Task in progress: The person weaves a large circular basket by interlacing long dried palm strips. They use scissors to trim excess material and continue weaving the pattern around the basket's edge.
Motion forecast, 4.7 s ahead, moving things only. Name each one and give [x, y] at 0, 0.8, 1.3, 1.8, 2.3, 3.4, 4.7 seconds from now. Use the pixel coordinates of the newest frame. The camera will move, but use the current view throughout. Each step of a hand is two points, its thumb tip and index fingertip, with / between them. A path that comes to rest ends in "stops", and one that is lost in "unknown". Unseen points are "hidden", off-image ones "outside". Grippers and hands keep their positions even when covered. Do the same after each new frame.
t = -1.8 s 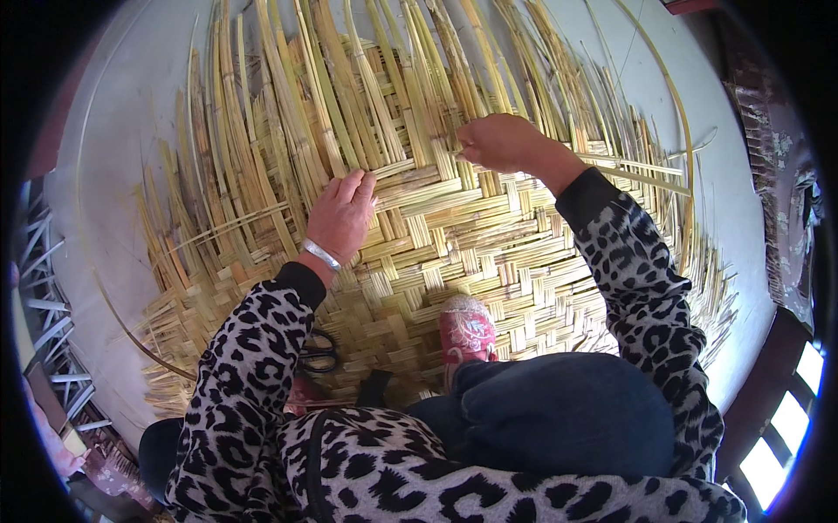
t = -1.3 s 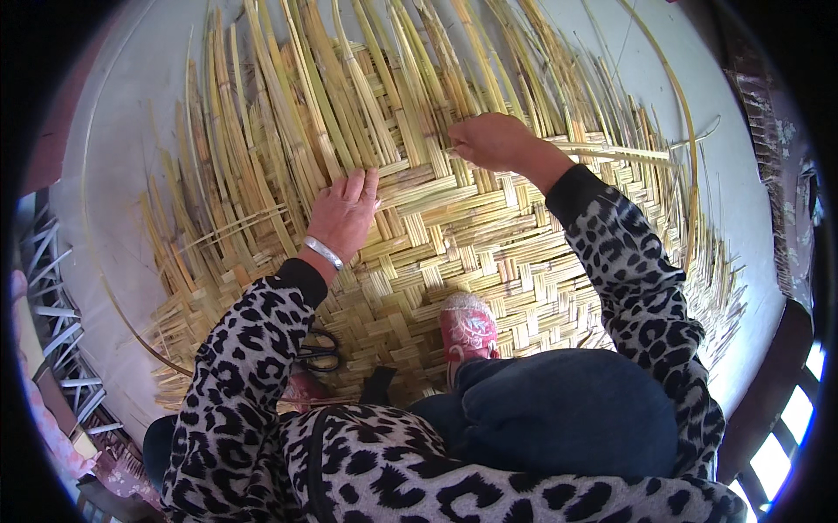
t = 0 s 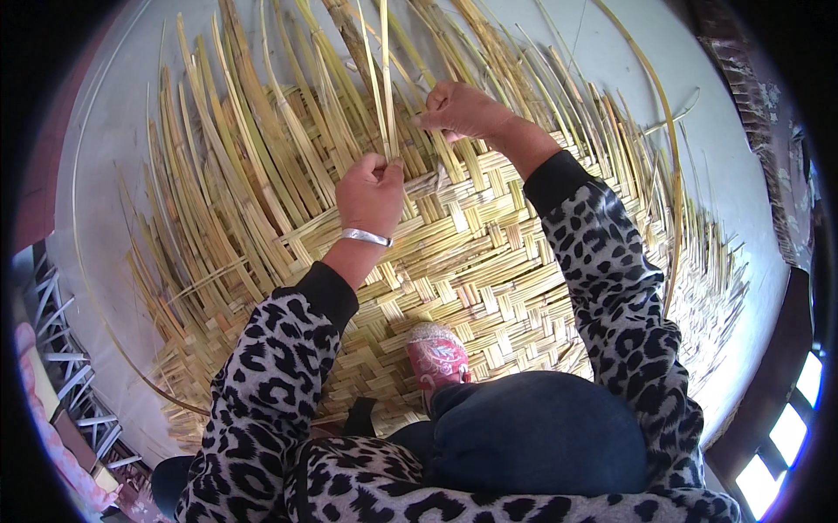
pale split palm strip: [389, 111] [372, 114] [458, 105] [475, 113] [468, 117] [473, 144] [484, 146]
left hand: [399, 163]/[391, 172] [391, 157]/[384, 164] [414, 163]/[401, 159] [424, 173]/[420, 152] [428, 143]/[409, 153] [397, 210]/[400, 179] [416, 186]/[423, 165]
right hand: [414, 121]/[430, 114] [419, 150]/[428, 135] [435, 127]/[429, 116] [446, 128]/[444, 122] [450, 132]/[447, 124] [490, 127]/[490, 125] [490, 149]/[492, 136]

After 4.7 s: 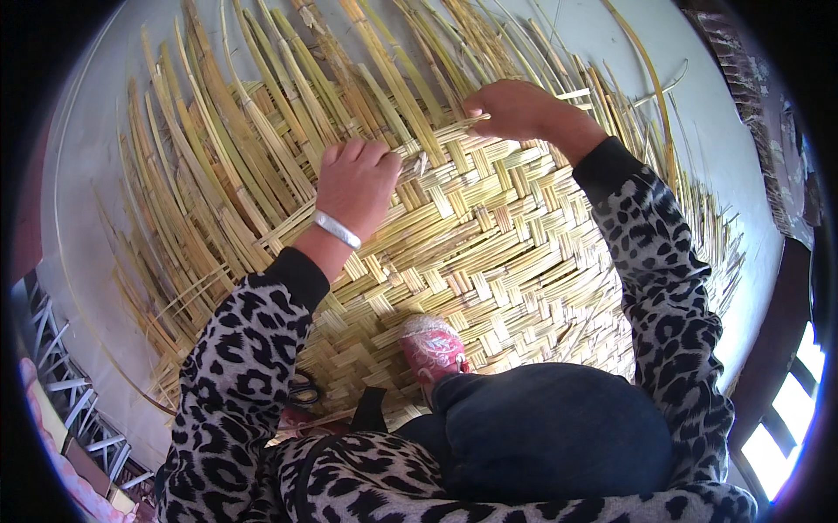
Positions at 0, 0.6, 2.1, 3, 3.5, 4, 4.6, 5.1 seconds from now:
pale split palm strip: [465, 126] [480, 91] [433, 76] [464, 94] [500, 95] [511, 109] stops
left hand: [396, 173]/[401, 150] [467, 119]/[452, 124] [446, 114]/[433, 129] [460, 113]/[445, 118] [461, 115]/[449, 118] [450, 85]/[437, 80] [449, 85]/[441, 89] [444, 94]/[437, 89]
right hand: [471, 128]/[473, 115] [506, 77]/[500, 67] [458, 73]/[465, 79] [488, 60]/[471, 59] [510, 88]/[506, 79] [520, 105]/[516, 95] stops

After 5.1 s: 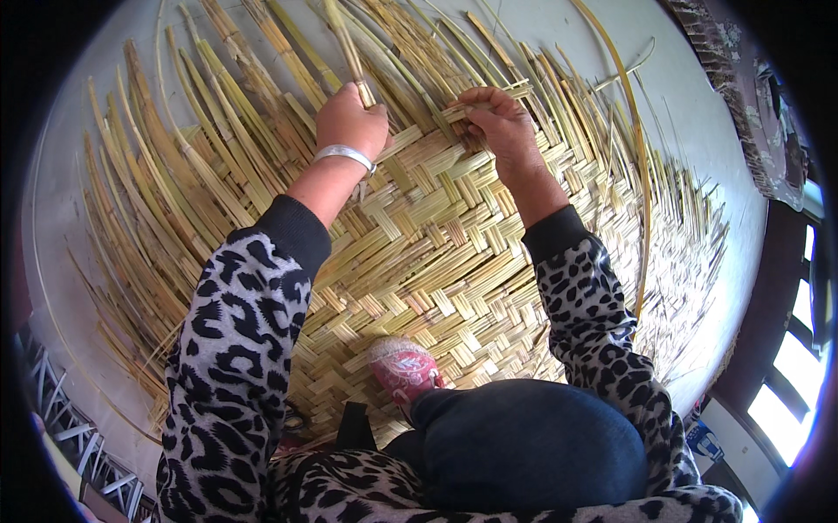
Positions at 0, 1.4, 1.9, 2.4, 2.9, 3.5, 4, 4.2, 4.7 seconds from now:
pale split palm strip: [454, 114] [454, 112] [476, 109] [478, 99] [481, 94] [446, 74] [478, 98] [440, 74] [470, 110]
left hand: [380, 108]/[374, 103] [376, 99]/[365, 99] [454, 109]/[455, 102] [453, 106]/[450, 100] [468, 111]/[455, 108] [457, 99]/[446, 103] [468, 109]/[454, 103] [457, 99]/[442, 104] [455, 97]/[438, 102]
right hand: [468, 109]/[461, 98] [471, 104]/[462, 92] [510, 96]/[501, 77] [517, 98]/[513, 73] [508, 41]/[489, 41] [465, 29]/[444, 36] [471, 21]/[450, 36] [476, 19]/[453, 28] [486, 19]/[461, 28]

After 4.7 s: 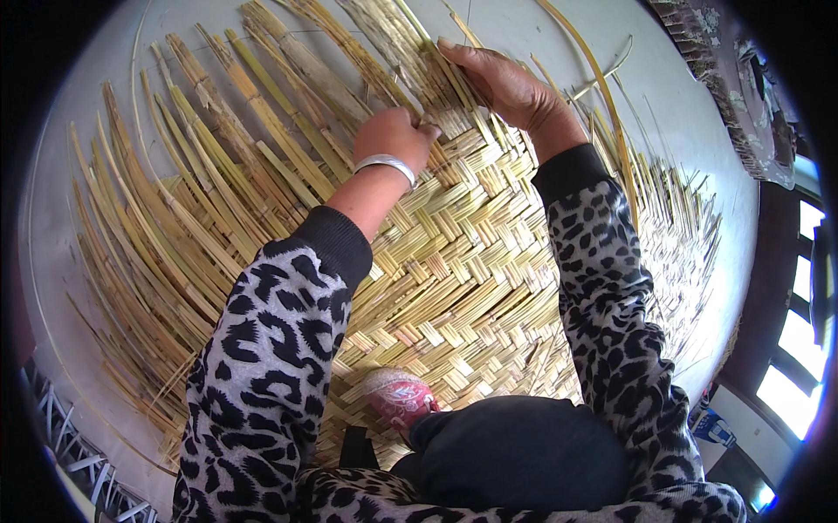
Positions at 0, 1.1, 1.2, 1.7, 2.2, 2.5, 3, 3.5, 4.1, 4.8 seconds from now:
thin pale palm strip: hidden [175, 382] [175, 382] [175, 382] [172, 413] [169, 420] [156, 440] [159, 472] [164, 498] [153, 505]
left hand: [429, 126]/[412, 132] [372, 269]/[378, 252] [287, 314]/[292, 297] [186, 385]/[169, 362] [173, 383]/[175, 391] [171, 398]/[171, 401] [152, 412]/[152, 414] [161, 447]/[163, 446] [169, 457]/[170, 463] [166, 435]/[169, 432]
right hand: [450, 44]/[428, 54] [394, 188]/[410, 138] [391, 205]/[403, 153] [422, 251]/[422, 200] [221, 304]/[209, 272] [209, 344]/[200, 333] [208, 340]/[210, 331] [211, 343]/[206, 335] [211, 340]/[208, 328] [297, 439]/[288, 434]

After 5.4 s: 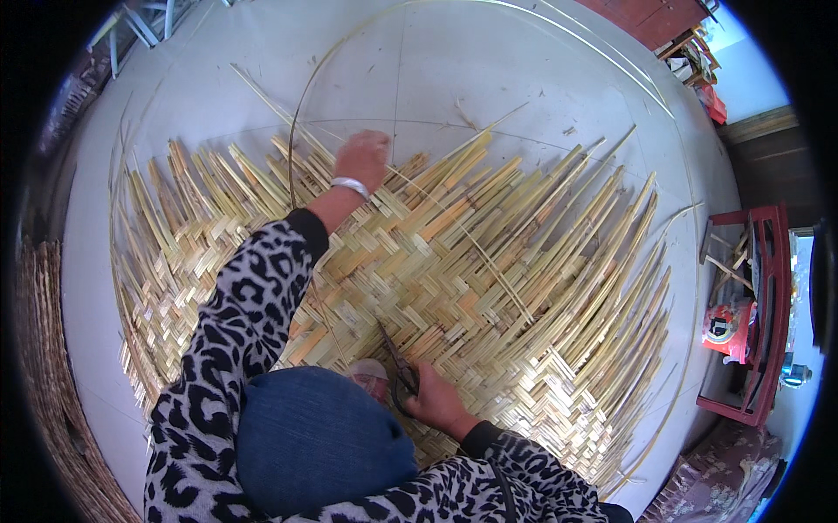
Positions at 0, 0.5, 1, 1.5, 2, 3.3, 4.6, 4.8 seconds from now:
black-handled scissors: [399, 366] [398, 373] [422, 337] [424, 325] [412, 350] [398, 339] [505, 350] [528, 342]
left hand: [384, 149]/[379, 139] [407, 180]/[405, 177] [410, 180]/[406, 176] [343, 140]/[342, 141] [328, 142]/[323, 146] [268, 139]/[267, 145] [540, 244]/[530, 235] [555, 239]/[543, 229]
right hand: [413, 394]/[417, 368] [407, 396]/[408, 365] [405, 352]/[409, 336] [408, 336]/[414, 329] [398, 359]/[402, 355] [379, 339]/[391, 331] [498, 359]/[494, 343] [521, 347]/[519, 331]

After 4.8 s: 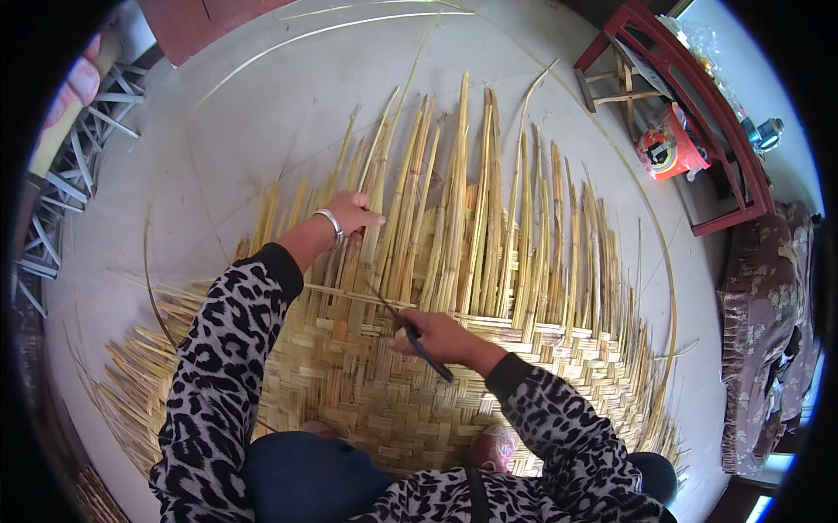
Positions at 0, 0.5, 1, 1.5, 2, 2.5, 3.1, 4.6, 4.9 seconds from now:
black-handled scissors: [410, 332] [497, 232] [507, 152] [495, 141] [500, 277] [424, 423] stops
wide greenish tapered palm strip: [381, 177] [437, 64] [470, 9] [428, 76] [317, 162] [337, 258] [347, 286] [315, 310] [303, 300]
left hand: [382, 220]/[366, 221] [420, 131]/[405, 131] [462, 56]/[441, 50] [440, 81]/[431, 73] [336, 182]/[330, 183] [357, 321]/[354, 321] [389, 384]/[388, 383] [335, 316]/[342, 311] [318, 298]/[321, 294]
right hand: [390, 346]/[401, 327] [476, 245]/[487, 227] [482, 181]/[497, 146] [468, 154]/[489, 132] [474, 274]/[491, 272] [420, 403]/[422, 389] [372, 358]/[373, 365] [390, 338]/[402, 348] [398, 293]/[397, 285]

